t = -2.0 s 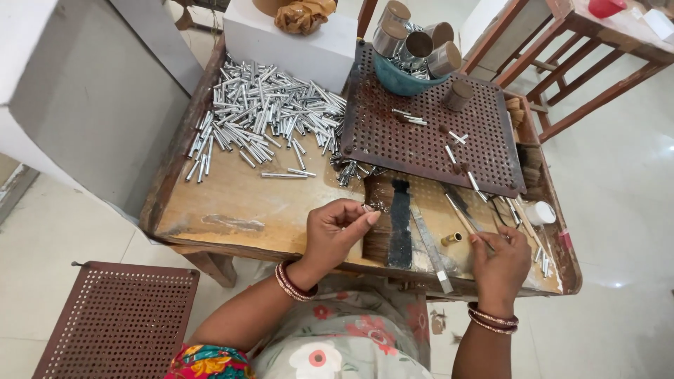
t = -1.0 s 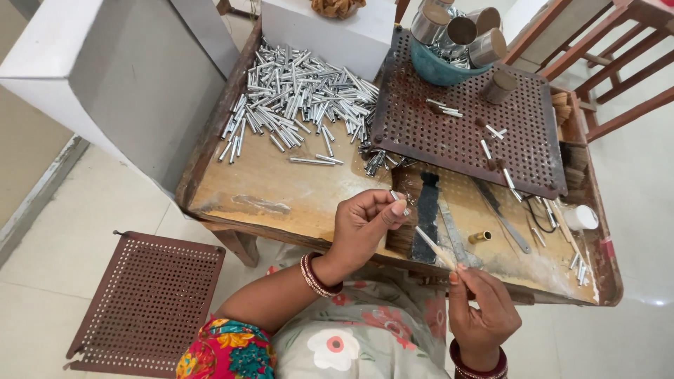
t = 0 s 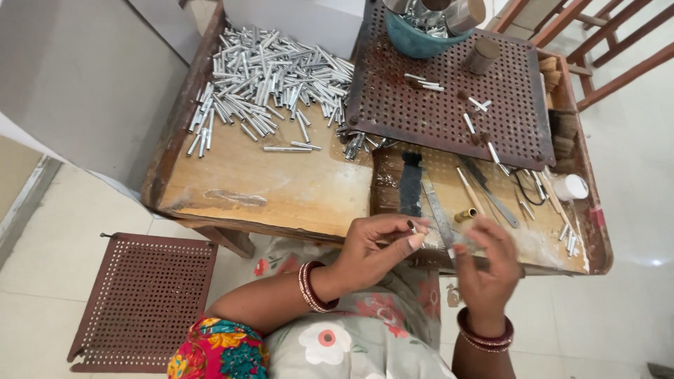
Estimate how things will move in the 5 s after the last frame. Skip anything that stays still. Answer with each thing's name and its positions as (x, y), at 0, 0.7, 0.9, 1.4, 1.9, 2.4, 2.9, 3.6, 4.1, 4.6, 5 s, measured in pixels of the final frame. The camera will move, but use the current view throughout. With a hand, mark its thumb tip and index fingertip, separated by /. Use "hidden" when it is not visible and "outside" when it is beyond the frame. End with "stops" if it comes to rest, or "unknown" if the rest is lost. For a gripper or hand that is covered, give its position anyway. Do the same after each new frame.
silver ferrule with brown bristles: (415, 230) (424, 266) (423, 268) (432, 264) (465, 284) (460, 283) (452, 280) (436, 269) (472, 113) stops
left hand: (413, 234)/(416, 238) (414, 241)/(416, 247) (412, 242)/(415, 250) (431, 269)/(425, 267) (420, 311)/(422, 292) (417, 289)/(421, 279) (452, 280)/(455, 275) (438, 272)/(437, 277) (389, 244)/(385, 191) (378, 243)/(369, 194) (363, 241)/(364, 218)
right hand: (456, 242)/(468, 228) (422, 270)/(430, 263) (421, 273)/(430, 268) (431, 288)/(442, 275) (470, 291)/(471, 283) (467, 297)/(462, 286) (452, 298)/(475, 295) (425, 298)/(432, 289) (470, 160)/(487, 143) (404, 256)/(414, 246) (384, 238)/(389, 239)

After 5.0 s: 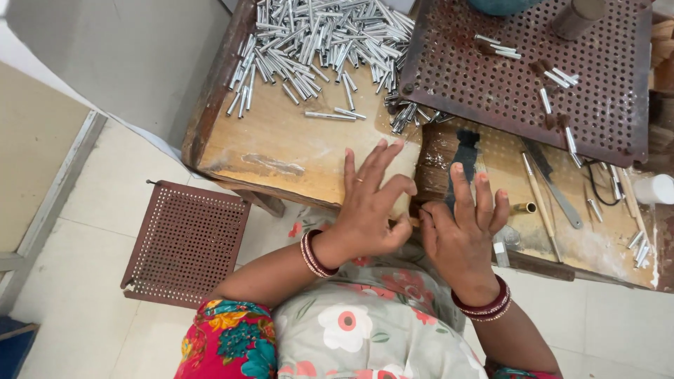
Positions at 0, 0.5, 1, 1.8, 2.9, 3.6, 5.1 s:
small brass cylinder: (523, 208) (523, 208) (523, 208) (523, 208) (523, 208) (523, 208) (528, 192)
tuft of brown bristles: (415, 219) (428, 210) (460, 230) (542, 192) (494, 236) (446, 216) (537, 186)
left hand: (404, 212)/(408, 186) (419, 214)/(416, 206) (461, 230)/(447, 230) (528, 218)/(555, 169) (485, 242)/(483, 236) (441, 206)/(439, 207) (525, 196)/(579, 135)
right hand: (426, 210)/(431, 212) (440, 207)/(444, 207) (465, 232)/(470, 230) (552, 199)/(549, 196) (499, 238)/(498, 237) (449, 217)/(462, 199) (493, 229)/(541, 184)

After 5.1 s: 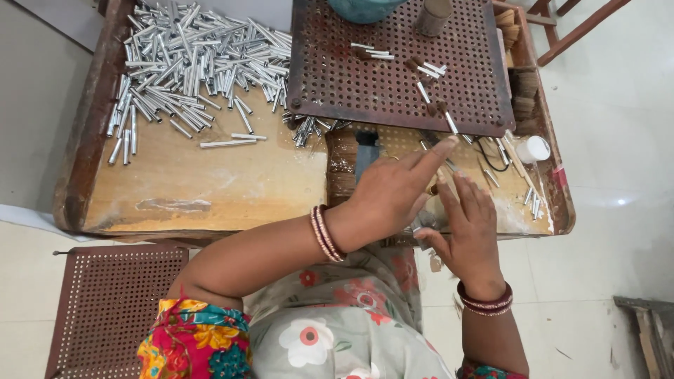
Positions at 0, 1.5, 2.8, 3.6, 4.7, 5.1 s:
small brass cylinder: (434, 189) (457, 203) (457, 201) (443, 201) (432, 205) (432, 205)
tuft of brown bristles: (433, 186) (457, 198) (457, 197) (442, 199) (428, 236) (407, 236)
left hand: (428, 196)/(450, 136) (233, 87)/(295, 78) (261, 101)/(283, 126) (314, 190)/(306, 179) (420, 233)/(416, 235) (406, 231)/(402, 236)
right hand: (413, 231)/(442, 181) (439, 203)/(455, 194) (438, 202)/(455, 195) (424, 207)/(441, 198) (446, 239)/(439, 232) (410, 227)/(419, 225)

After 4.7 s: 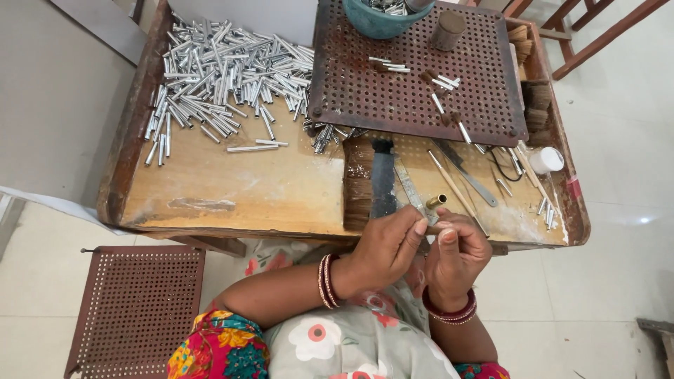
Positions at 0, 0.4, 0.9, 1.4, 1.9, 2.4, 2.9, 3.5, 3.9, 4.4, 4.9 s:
wooden-handled metal-tipped tool: (457, 192) (457, 192) (457, 192) (457, 192) (457, 192) (457, 192) (457, 192) (457, 192) (457, 192) (413, 230) (413, 226)
silver ferrule tube: hidden hidden hidden (364, 169) (409, 229) (412, 236) (407, 241) (408, 239) (398, 230) (356, 189) (361, 197)
tuft of brown bristles: (433, 230) (410, 232) (443, 229) (426, 227) (422, 232) (423, 238) (423, 250) (422, 240) (407, 236) hidden hidden
left hand: (425, 225)/(421, 228) (411, 223)/(408, 229) (245, 99)/(246, 94) (353, 174)/(374, 156) (398, 230)/(402, 221) (402, 237)/(405, 228) (400, 242)/(403, 233) (405, 243)/(404, 231) (397, 237)/(401, 230) (358, 192)/(362, 192) (367, 203)/(366, 205)
right hand: (450, 233)/(443, 228) (416, 223)/(425, 221) (460, 220)/(461, 219) (443, 223)/(442, 217) (439, 233)/(431, 229) (430, 236)/(428, 231) (409, 264)/(418, 236) (433, 304)/(439, 221) (412, 250)/(414, 237) (431, 239)/(440, 237) (423, 234)/(431, 225)

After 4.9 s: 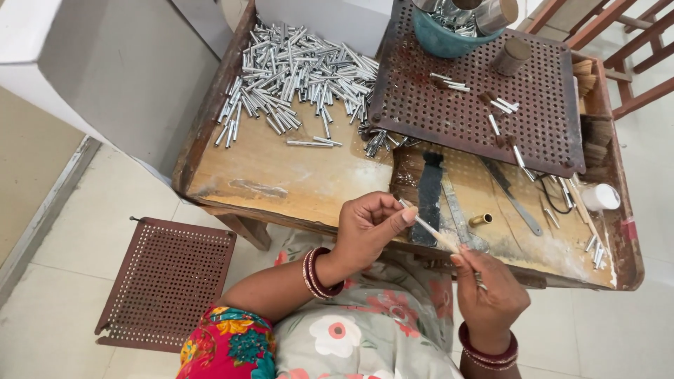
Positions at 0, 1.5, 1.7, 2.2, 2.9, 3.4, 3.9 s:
wooden-handled metal-tipped tool: (450, 243) (503, 213) stops
silver ferrule tube: (406, 206) (443, 257) (443, 258) (483, 297) (468, 285) (493, 194) (491, 122)
tuft of brown bristles: hidden (441, 245) (442, 246) (479, 275) (463, 268) (473, 168) (486, 107)
left hand: (408, 213)/(406, 215) (441, 264)/(438, 264) (443, 265)/(436, 265) (433, 313)/(434, 296) (464, 286)/(461, 283) (406, 218)/(408, 198) (415, 233)/(400, 176)
right hand: (456, 253)/(466, 245) (437, 266)/(444, 264) (433, 286)/(441, 281) (484, 289)/(487, 283) (466, 294)/(472, 293) (485, 185)/(490, 184) (421, 252)/(430, 231)

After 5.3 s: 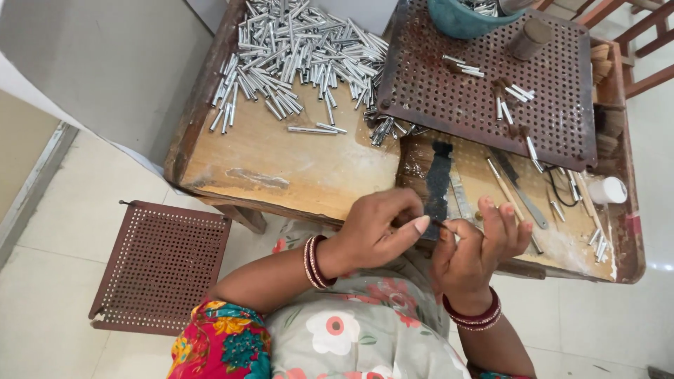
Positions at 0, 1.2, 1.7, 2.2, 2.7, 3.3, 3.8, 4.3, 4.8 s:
small brass cylinder: (479, 215) hidden (502, 195) (500, 205) (501, 202) (500, 205) (491, 203) (497, 202) (497, 202)
tuft of brown bristles: (437, 223) (503, 199) (506, 193) (500, 203) (499, 200) (498, 204) (495, 198) (496, 227) (484, 240)
left hand: (424, 223)/(415, 218) (486, 209)/(516, 168) (481, 208)/(532, 150) (430, 178)/(423, 175) (408, 164)/(397, 171) (404, 173)/(396, 158) (399, 172)/(392, 156) (480, 220)/(481, 202) (488, 230)/(480, 231)
right hand: (446, 228)/(454, 223) (503, 203)/(500, 202) (469, 233)/(512, 186) (484, 205)/(495, 200) (479, 204)/(495, 205) (478, 207)/(496, 206) (494, 196)/(498, 194) (523, 236)/(515, 230) (488, 246)/(494, 221)

